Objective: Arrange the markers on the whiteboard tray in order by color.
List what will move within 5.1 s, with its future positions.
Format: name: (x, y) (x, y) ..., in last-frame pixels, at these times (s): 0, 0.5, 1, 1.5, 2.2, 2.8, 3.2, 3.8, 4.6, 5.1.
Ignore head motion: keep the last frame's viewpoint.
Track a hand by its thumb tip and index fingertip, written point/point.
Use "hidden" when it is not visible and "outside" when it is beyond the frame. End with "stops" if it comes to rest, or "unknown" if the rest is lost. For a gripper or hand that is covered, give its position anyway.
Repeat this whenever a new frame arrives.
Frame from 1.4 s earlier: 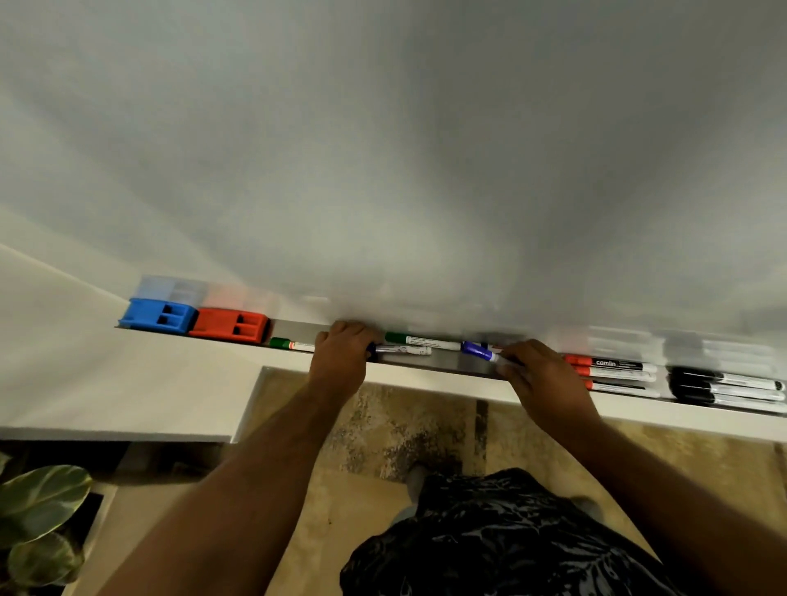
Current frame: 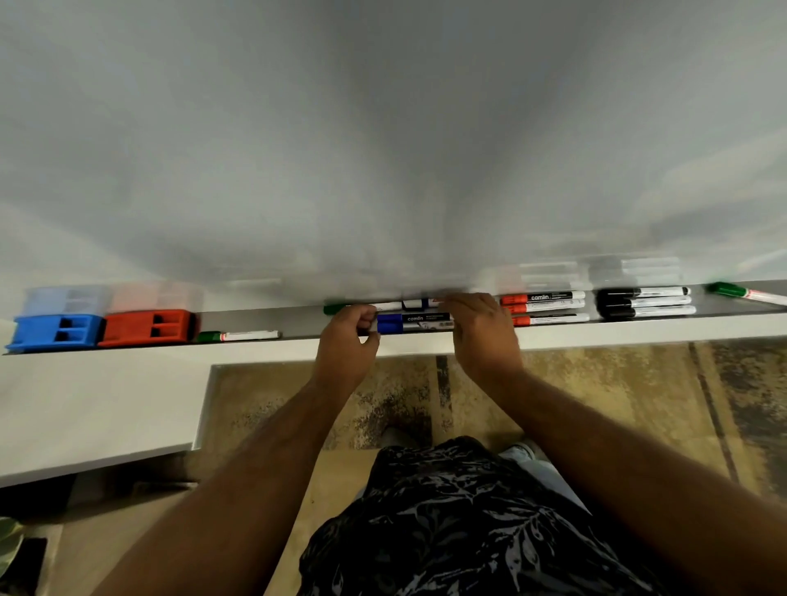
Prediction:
blue-capped marker: (416, 328) (431, 325) (432, 326) (440, 325) stops
blue-capped marker with black label: (416, 318) (431, 317) (432, 316) (440, 315) stops
dark green marker with black label: (363, 307) (363, 307) (357, 307) (347, 320) (449, 324) (631, 327) (602, 345) (392, 324) (279, 334) (279, 334)
green-capped white marker: (748, 294) (748, 294) (748, 294) (748, 294) (748, 294) (771, 298) (752, 307) (489, 315) (349, 315) (321, 323)
green-capped white marker: (239, 335) (239, 335) (239, 335) (239, 335) (239, 335) (239, 335) (239, 335) (239, 335) (257, 333) (255, 331)
left hand: (376, 332)/(374, 313) (399, 337)/(396, 311) (343, 325)/(351, 310) (340, 331)/(351, 311) (435, 332)/(440, 317) (576, 335)/(586, 312) (535, 351)/(537, 335) (355, 336)/(364, 315) (226, 360)/(251, 330) (231, 339)/(248, 325)
right hand: (467, 326)/(443, 307) (476, 335)/(448, 302) (472, 331)/(448, 304) (442, 359)/(421, 327) (571, 313)/(567, 306) outside/(766, 296) (766, 310)/(749, 307) (497, 318)/(478, 306) (372, 323)/(357, 313) (348, 324)/(330, 319)

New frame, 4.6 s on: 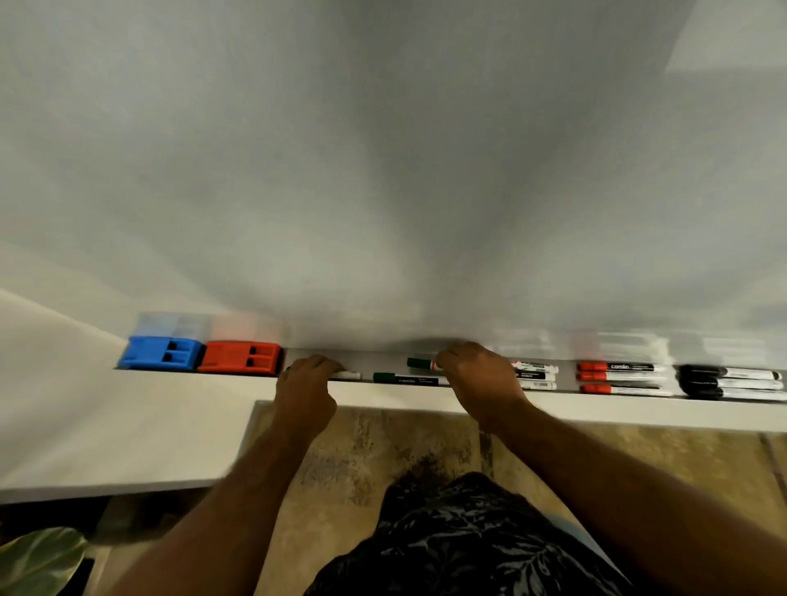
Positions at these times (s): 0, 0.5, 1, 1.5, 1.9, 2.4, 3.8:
dark green marker with black label: (411, 380) (411, 380) (411, 380) (411, 376) (423, 378) (432, 379) (409, 380)
green-capped white marker: (435, 365) (407, 371) (435, 370) (417, 370) (425, 371) (428, 372) (409, 369)
green-capped white marker: (334, 374) (335, 372) (433, 361) (418, 359) (425, 361) (428, 362) (408, 358)
red whiteboard eraser: (241, 358) (241, 358) (241, 358) (241, 358) (241, 358) (241, 358) (342, 363)
left hand: (314, 397)/(338, 371) (322, 377)/(338, 365) (410, 371)/(423, 358) (377, 366)/(375, 358) (391, 366)/(389, 356) (400, 370)/(395, 356) (347, 372)/(324, 349)
right hand: (456, 375)/(441, 364) (432, 374)/(413, 368) (461, 371)/(455, 365) (450, 382)/(449, 357) (451, 383)/(447, 360) (460, 392)/(457, 357) (419, 395)/(407, 366)

